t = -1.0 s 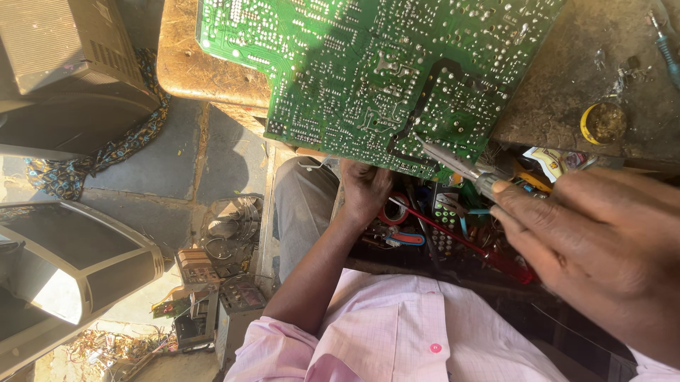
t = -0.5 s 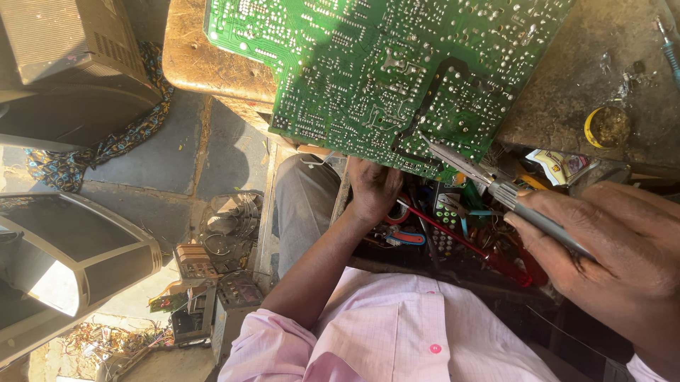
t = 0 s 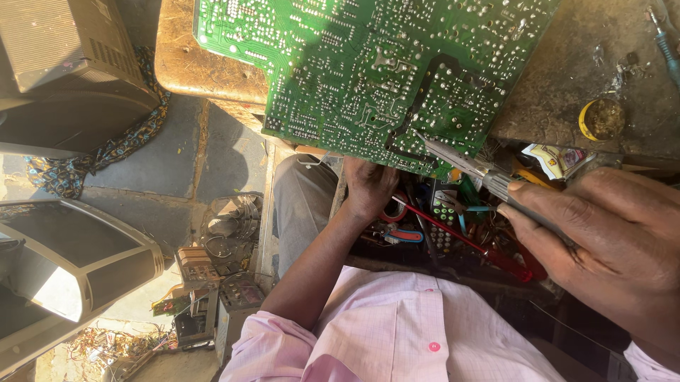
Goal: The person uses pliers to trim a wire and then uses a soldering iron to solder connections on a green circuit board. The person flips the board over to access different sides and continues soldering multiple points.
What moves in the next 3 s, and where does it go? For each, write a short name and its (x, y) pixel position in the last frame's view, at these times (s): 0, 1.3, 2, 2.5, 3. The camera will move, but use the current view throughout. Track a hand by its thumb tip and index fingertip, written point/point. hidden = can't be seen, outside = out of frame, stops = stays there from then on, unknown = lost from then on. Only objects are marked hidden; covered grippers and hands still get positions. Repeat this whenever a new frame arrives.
soldering iron: (499, 186) (499, 191) (481, 199) (497, 199) hidden
left hand: (399, 147)/(402, 135) (404, 147)/(401, 132) (403, 148)/(405, 141) (398, 150)/(400, 145) (393, 191)/(394, 174)
right hand: (522, 230)/(521, 196) (498, 226)/(504, 203) (508, 248)/(515, 212) (546, 251)/(558, 244) unknown

